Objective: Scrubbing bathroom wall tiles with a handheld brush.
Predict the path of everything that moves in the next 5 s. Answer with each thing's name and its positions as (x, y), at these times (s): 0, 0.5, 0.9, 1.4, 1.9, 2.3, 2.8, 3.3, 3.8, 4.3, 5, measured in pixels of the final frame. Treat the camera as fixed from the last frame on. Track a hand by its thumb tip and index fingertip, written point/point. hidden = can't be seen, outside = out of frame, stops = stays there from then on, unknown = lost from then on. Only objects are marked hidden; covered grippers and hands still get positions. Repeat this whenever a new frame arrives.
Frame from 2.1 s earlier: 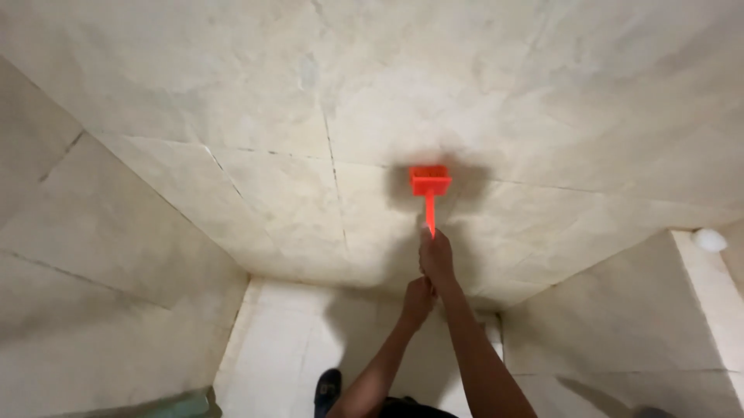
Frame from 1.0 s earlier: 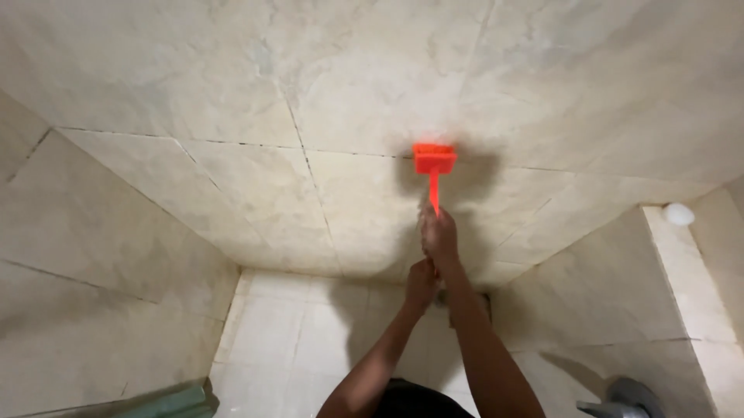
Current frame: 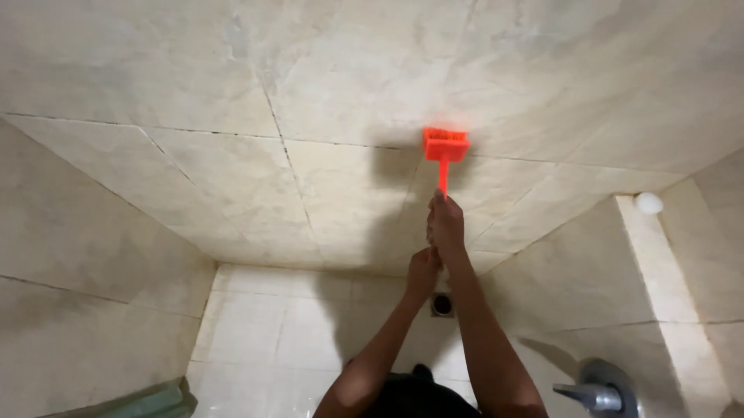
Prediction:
orange scrub brush: (444, 160) (455, 162) (461, 166) (473, 166) (478, 179) (494, 169) (499, 171) (508, 174) (530, 173) (538, 180) (547, 181)
left hand: (434, 246)/(437, 268) (448, 245)/(452, 268) (457, 256)/(456, 269) (464, 254)/(464, 270) (465, 259)/(468, 282) (475, 255)/(477, 276) (480, 255)/(479, 278) (486, 256)/(484, 278) (503, 252)/(496, 276) (508, 256)/(499, 277) (513, 260)/(505, 281)
right hand: (439, 194)/(432, 212) (451, 195)/(443, 211) (456, 199)/(451, 215) (471, 197)/(463, 217) (476, 209)/(468, 227) (487, 203)/(478, 219) (493, 203)/(484, 220) (502, 203)/(492, 222) (524, 201)/(510, 222) (533, 206)/(520, 226) (536, 207)/(525, 225)

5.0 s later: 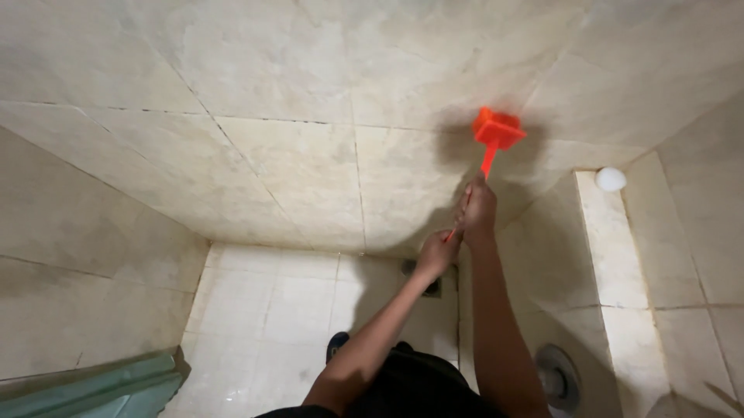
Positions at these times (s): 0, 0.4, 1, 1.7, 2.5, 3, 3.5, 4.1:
orange scrub brush: (493, 147) (467, 172) (422, 172) (400, 175) (394, 173) (409, 185) (415, 178) (423, 174)
left hand: (460, 230)/(454, 251) (444, 247)/(442, 264) (411, 248)/(416, 267) (399, 252)/(405, 270) (392, 250)/(395, 263) (401, 253)/(406, 273) (408, 252)/(410, 273) (415, 254)/(417, 273)
right hand: (481, 176)/(469, 194) (459, 194)/(449, 215) (412, 199)/(407, 215) (395, 202)/(390, 218) (386, 199)/(381, 216) (401, 206)/(396, 225) (407, 202)/(403, 223) (416, 202)/(412, 225)

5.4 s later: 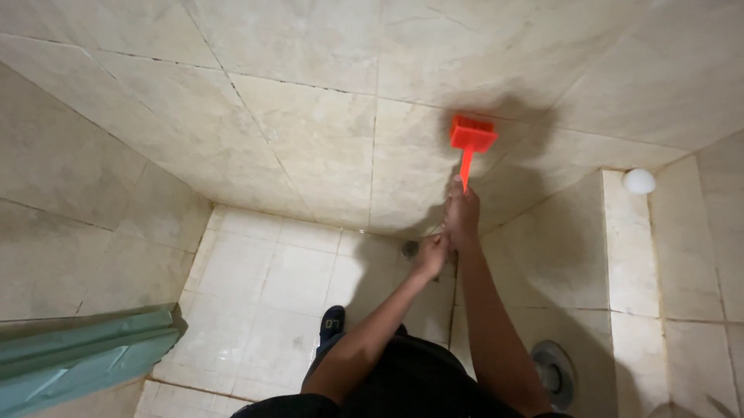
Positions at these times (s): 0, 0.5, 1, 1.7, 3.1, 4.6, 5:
orange scrub brush: (468, 151) (491, 144) (498, 149) (476, 169) (388, 167) (399, 167) (401, 171)
left hand: (447, 232)/(449, 250) (458, 225)/(455, 246) (467, 229)/(464, 247) (457, 238)/(457, 260) (376, 235)/(376, 255) (388, 241)/(389, 261) (390, 241)/(394, 263)
right hand: (458, 177)/(450, 197) (477, 171)/(468, 195) (485, 174)/(475, 196) (467, 191)/(459, 212) (375, 187)/(370, 207) (387, 191)/(381, 210) (391, 195)/(386, 213)

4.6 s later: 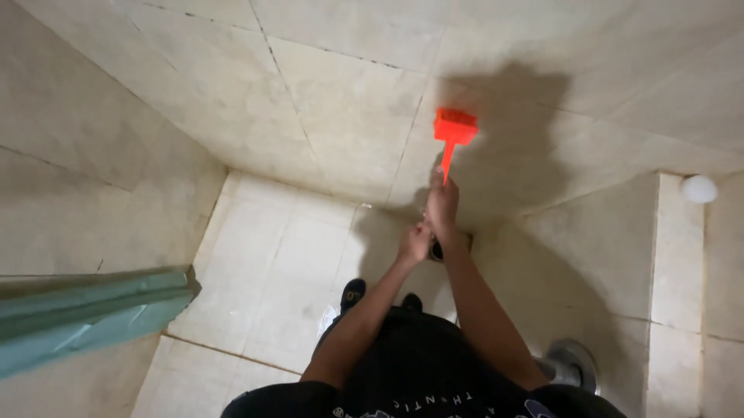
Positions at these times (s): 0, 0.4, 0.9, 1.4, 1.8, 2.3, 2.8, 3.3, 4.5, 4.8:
orange scrub brush: (451, 143) (451, 148) (458, 153) (464, 148) (471, 147) (471, 157) (474, 158) (476, 165) (492, 157) (500, 158)
left hand: (430, 219)/(428, 240) (431, 220)/(432, 242) (439, 224)/(441, 245) (441, 222)/(442, 243) (444, 223)/(444, 243) (446, 228)/(445, 248) (448, 227)/(447, 249) (452, 233)/(451, 254) (464, 230)/(464, 251) (467, 229)/(467, 250)
right hand: (440, 168)/(431, 187) (441, 173)/(433, 191) (450, 175)/(441, 193) (456, 171)/(447, 192) (462, 172)/(451, 190) (463, 177)/(454, 196) (466, 179)/(458, 200) (470, 184)/(461, 205) (484, 180)/(473, 199) (492, 182)/(480, 201)

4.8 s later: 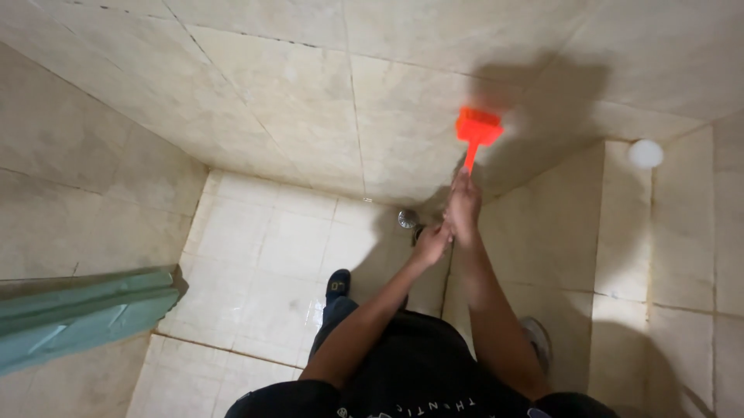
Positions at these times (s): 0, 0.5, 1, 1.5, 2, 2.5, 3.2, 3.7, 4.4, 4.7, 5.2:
orange scrub brush: (474, 144) (482, 138) (468, 149) (462, 148) (445, 141) (431, 138) (413, 142) (409, 131) (395, 134) (392, 122) (397, 120)
left hand: (447, 218)/(449, 239) (453, 218)/(454, 236) (448, 221)/(446, 246) (441, 219)/(444, 244) (430, 217)/(435, 240) (412, 212)/(415, 232) (403, 206)/(407, 226) (399, 199)/(404, 221) (390, 198)/(395, 224) stops
right hand: (466, 169)/(455, 189) (473, 163)/(459, 185) (460, 171)/(452, 193) (455, 171)/(447, 194) (436, 168)/(429, 187) (420, 164)/(413, 183) (406, 160)/(401, 181) (401, 151)/(394, 171) (388, 152)/(384, 172) (382, 148)/(378, 169) (386, 146)/(382, 165)

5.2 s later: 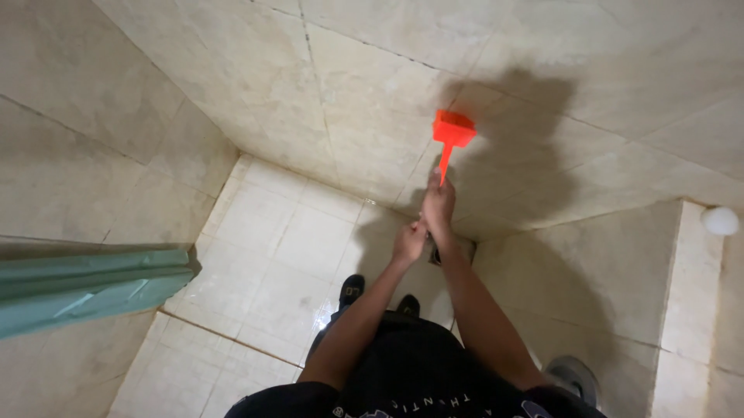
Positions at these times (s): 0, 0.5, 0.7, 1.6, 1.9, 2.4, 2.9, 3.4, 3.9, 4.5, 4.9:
orange scrub brush: (449, 145) (463, 158) (466, 165) (498, 175) (537, 179) (593, 169) (571, 181) (584, 169) (578, 183) (582, 185) (571, 193)
left hand: (425, 222)/(424, 239) (436, 226)/(435, 246) (441, 227)/(439, 249) (464, 241)/(460, 258) (489, 241)/(485, 259) (528, 243)/(519, 251) (509, 247)/(500, 258) (520, 243)/(504, 256) (521, 249)/(512, 266) (525, 258)/(521, 272) (518, 257)/(517, 275)
right hand: (437, 170)/(428, 187) (452, 180)/(441, 198) (457, 183)/(446, 201) (490, 194)/(477, 213) (526, 200)/(508, 216) (580, 196)/(554, 211) (561, 203)/(536, 221) (569, 197)/(544, 217) (560, 205)/(539, 225) (572, 212)/(550, 227) (565, 215)/(545, 232)

